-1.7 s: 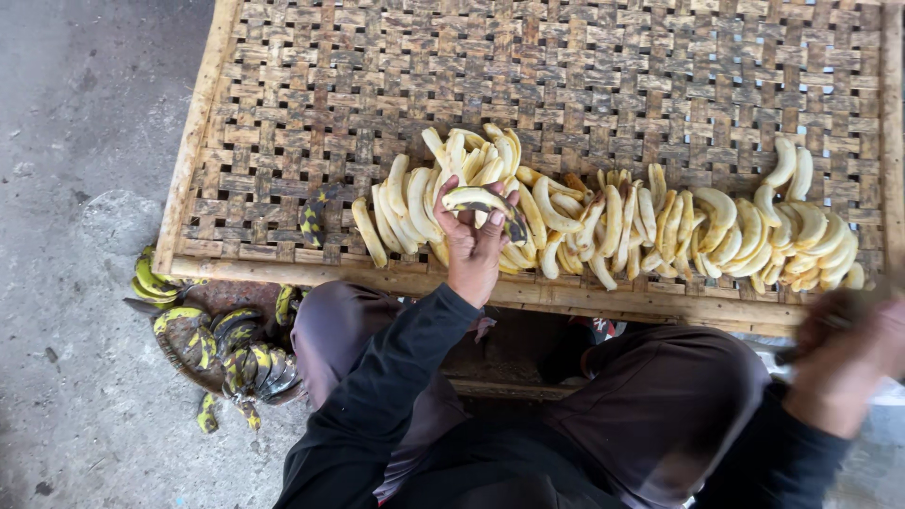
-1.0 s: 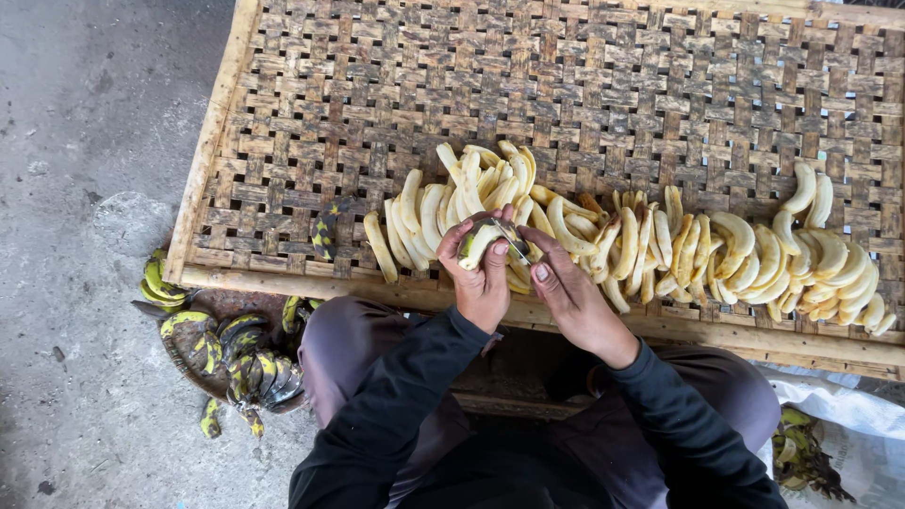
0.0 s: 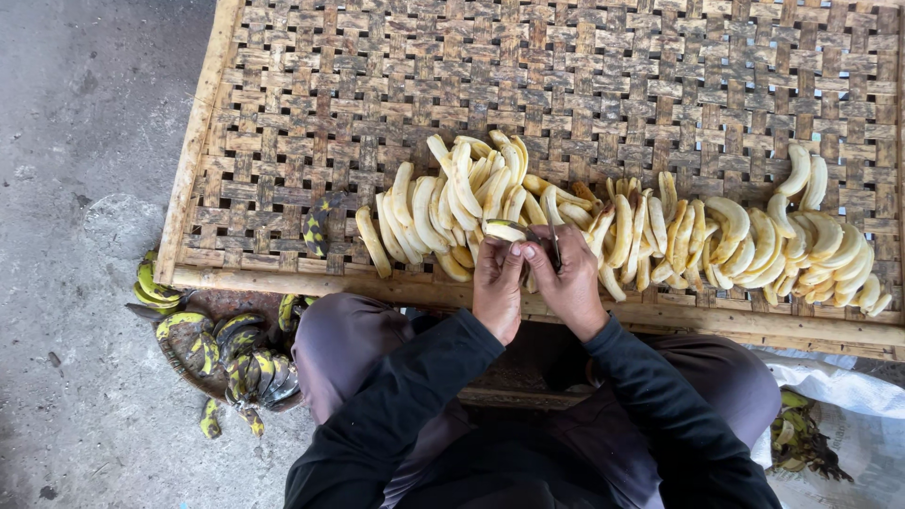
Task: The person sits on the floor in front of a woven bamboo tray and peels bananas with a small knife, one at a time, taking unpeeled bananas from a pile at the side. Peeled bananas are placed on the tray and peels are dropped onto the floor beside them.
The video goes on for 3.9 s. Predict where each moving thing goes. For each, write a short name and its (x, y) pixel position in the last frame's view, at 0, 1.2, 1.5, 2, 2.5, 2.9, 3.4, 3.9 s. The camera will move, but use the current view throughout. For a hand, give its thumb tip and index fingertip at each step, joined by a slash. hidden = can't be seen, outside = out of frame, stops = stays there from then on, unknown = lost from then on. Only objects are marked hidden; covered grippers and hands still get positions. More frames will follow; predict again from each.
small knife: (554, 240) (579, 217) (566, 218) (574, 210) (556, 234) (711, 220) hidden hidden
small pale banana: (509, 232) (532, 262) (542, 270) (539, 266) (520, 262) (534, 263) (501, 250) (500, 260)
green-black banana peel: hidden hidden hidden hidden hidden (632, 234) (866, 448) hidden
left hand: (516, 247)/(514, 236) (517, 251)/(522, 248) (539, 252)/(530, 235) (545, 257)/(530, 230) (506, 240)/(507, 224) (519, 245)/(532, 219) (485, 219)/(507, 210) (474, 226)/(484, 214)
right hand: (523, 246)/(538, 227) (547, 232)/(536, 236) (546, 233)/(544, 233) (569, 240)/(552, 234) (532, 254)/(537, 255) (672, 241)/(666, 243) (889, 441)/(893, 448) (692, 331)/(697, 299)

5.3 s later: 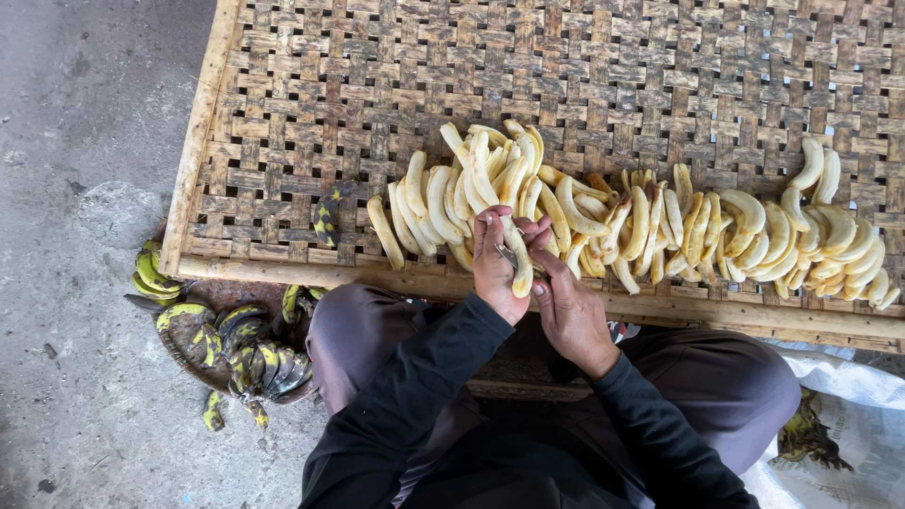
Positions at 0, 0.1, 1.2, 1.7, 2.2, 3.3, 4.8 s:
small knife: (512, 259) (511, 254) (703, 182) (741, 207) (614, 290) (703, 267) (615, 255)
dark mottled banana: (327, 218) (327, 218) (327, 218) (360, 202) (577, 264) (555, 226) (533, 215)
left hand: (491, 217)/(506, 214) (497, 220)/(513, 219) (586, 152)/(570, 117) (387, 219)/(365, 195) (606, 289)/(600, 255) (599, 250)/(592, 234) (574, 236)/(548, 203)
right hand: (533, 282)/(539, 251) (534, 278)/(539, 248) (707, 214)/(724, 178) (749, 240)/(764, 205) (634, 315)/(642, 268) (718, 264)/(695, 266) (635, 279)/(623, 230)

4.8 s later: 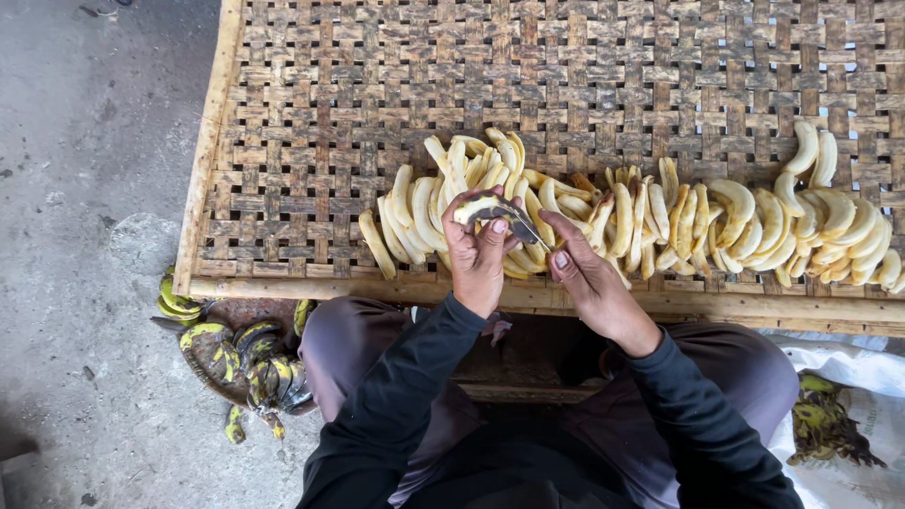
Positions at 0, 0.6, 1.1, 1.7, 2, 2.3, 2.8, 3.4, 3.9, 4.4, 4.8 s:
small knife: (536, 238) (543, 237) (546, 249) (558, 253) (592, 224) (590, 229) (586, 236) (581, 237) (599, 226) (604, 228) (597, 231)
dark mottled banana: (491, 211) (507, 217) (503, 221) (524, 234) (537, 229) (541, 235) (540, 240) (523, 237) (540, 240) (548, 250) (551, 261)
left hand: (502, 223)/(478, 195) (514, 230)/(491, 198) (513, 232)/(491, 203) (524, 236)/(502, 220) (541, 244)/(530, 214) (548, 251)/(540, 224) (544, 253)/(523, 214) (533, 248)/(510, 226) (535, 246)/(523, 220) (537, 248)/(540, 229) (551, 264)/(554, 252)
right hand: (552, 257)/(544, 214) (559, 259)/(549, 228) (564, 263)/(561, 222) (578, 271)/(571, 227) (571, 258)/(581, 218) (559, 255)/(569, 234) (570, 243)/(570, 234) (551, 252)/(553, 236) (573, 241)/(561, 234) (573, 240)/(561, 243) (565, 245)/(563, 245)

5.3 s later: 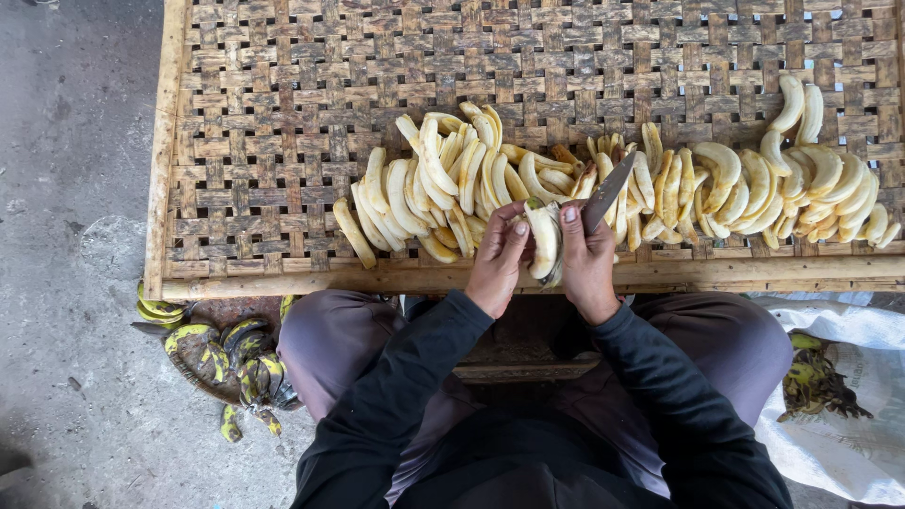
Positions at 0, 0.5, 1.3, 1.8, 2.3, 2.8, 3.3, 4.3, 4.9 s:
small knife: (607, 195) (583, 204) (579, 193) (545, 227) (590, 203) hidden hidden (438, 279) (437, 258)
dark mottled banana: (543, 240) (541, 247) (536, 249) (522, 239) (513, 247) (462, 228) (475, 227) (416, 237) (453, 253)
left hand: (529, 231)/(531, 207) (556, 270)/(535, 212) (541, 251)/(524, 205) (510, 230)/(509, 212) (508, 224)/(514, 210) (443, 195)/(465, 180) (454, 196)/(466, 183) (379, 214)/(394, 196) (424, 217)/(440, 209)
right hand: (569, 210)/(558, 212) (558, 214)/(542, 227) (554, 211)/(547, 214) (512, 248)/(534, 217) (553, 233)/(558, 225) (871, 312)/(860, 308) outside/(872, 342) (454, 299)/(454, 260) (469, 282)/(467, 247)

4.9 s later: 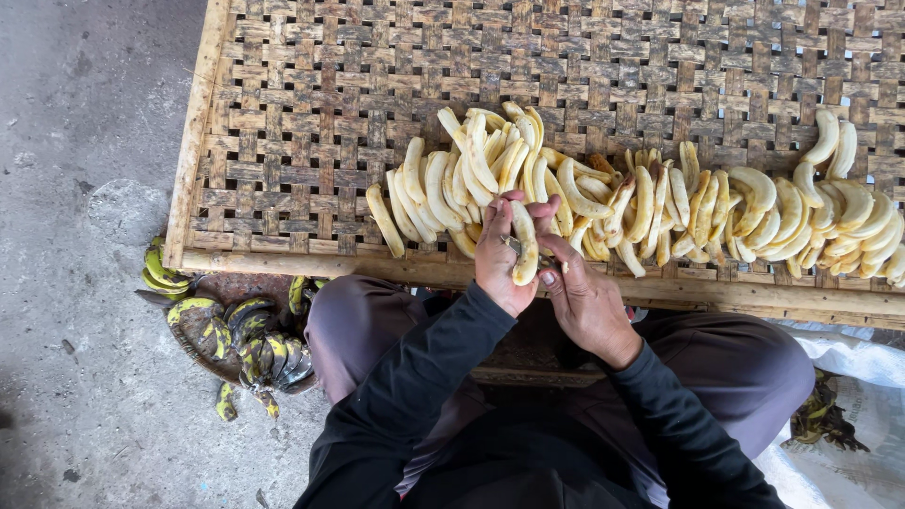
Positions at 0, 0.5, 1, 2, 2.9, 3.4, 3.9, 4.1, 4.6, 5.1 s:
small knife: (512, 246) (525, 230) (618, 171) outside hidden hidden hidden hidden hidden hidden
dark mottled banana: (525, 243) (534, 260) (550, 248) hidden hidden hidden hidden hidden hidden hidden
peeled banana slice: (385, 221) (385, 221) (385, 221) (385, 221) (385, 221) (385, 221) (385, 221) (385, 221) (401, 230) (289, 167)
left hand: (500, 203)/(516, 197) (523, 220)/(539, 217) (553, 196)/(559, 194) (219, 282)/(204, 283) (322, 398)/(316, 404) (327, 472)/(313, 481) outside (94, 246)/outside outside outside
right hand: (542, 273)/(546, 237) (548, 251)/(551, 223) (646, 225)/(641, 178) outside outside unknown

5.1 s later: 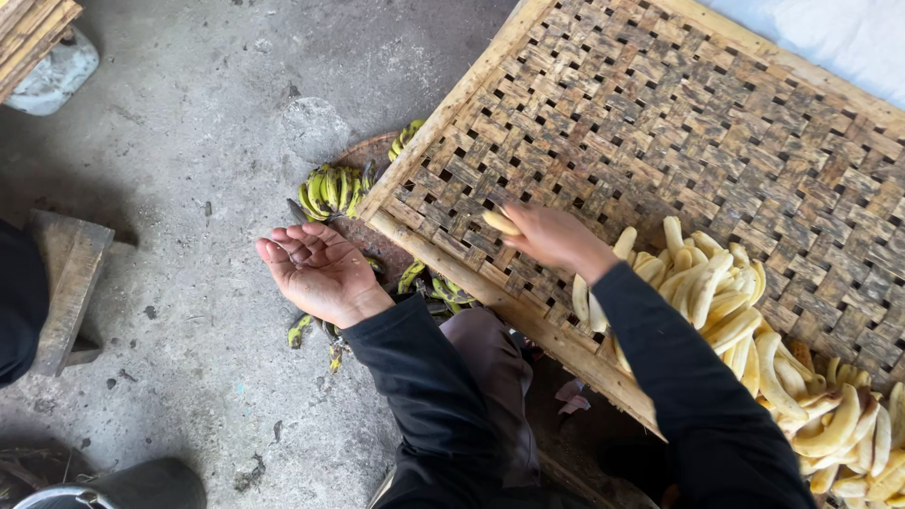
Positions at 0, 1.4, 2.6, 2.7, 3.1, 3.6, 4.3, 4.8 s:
peeled banana slice: (503, 223) (397, 217) stops
peeled banana slice: hidden (415, 174) (406, 207) (404, 205) (407, 214) stops
peeled banana slice: hidden (533, 244) (533, 244) (533, 244) (533, 244) (533, 244) (394, 175) (365, 175)
left hand: (257, 251)/(269, 242) (286, 212)/(286, 204) (294, 215)/(293, 208) (296, 214)/(294, 208) (293, 215)/(294, 209) (287, 223)/(289, 217) (290, 216)/(291, 209) (281, 214)/(280, 208)
right hand: (505, 246)/(511, 231) (394, 178)/(415, 165) (410, 198)/(406, 189) (408, 194)/(405, 187) (452, 202)/(451, 196) (558, 273)/(581, 251) (411, 192)/(405, 174) (380, 190)/(377, 167)

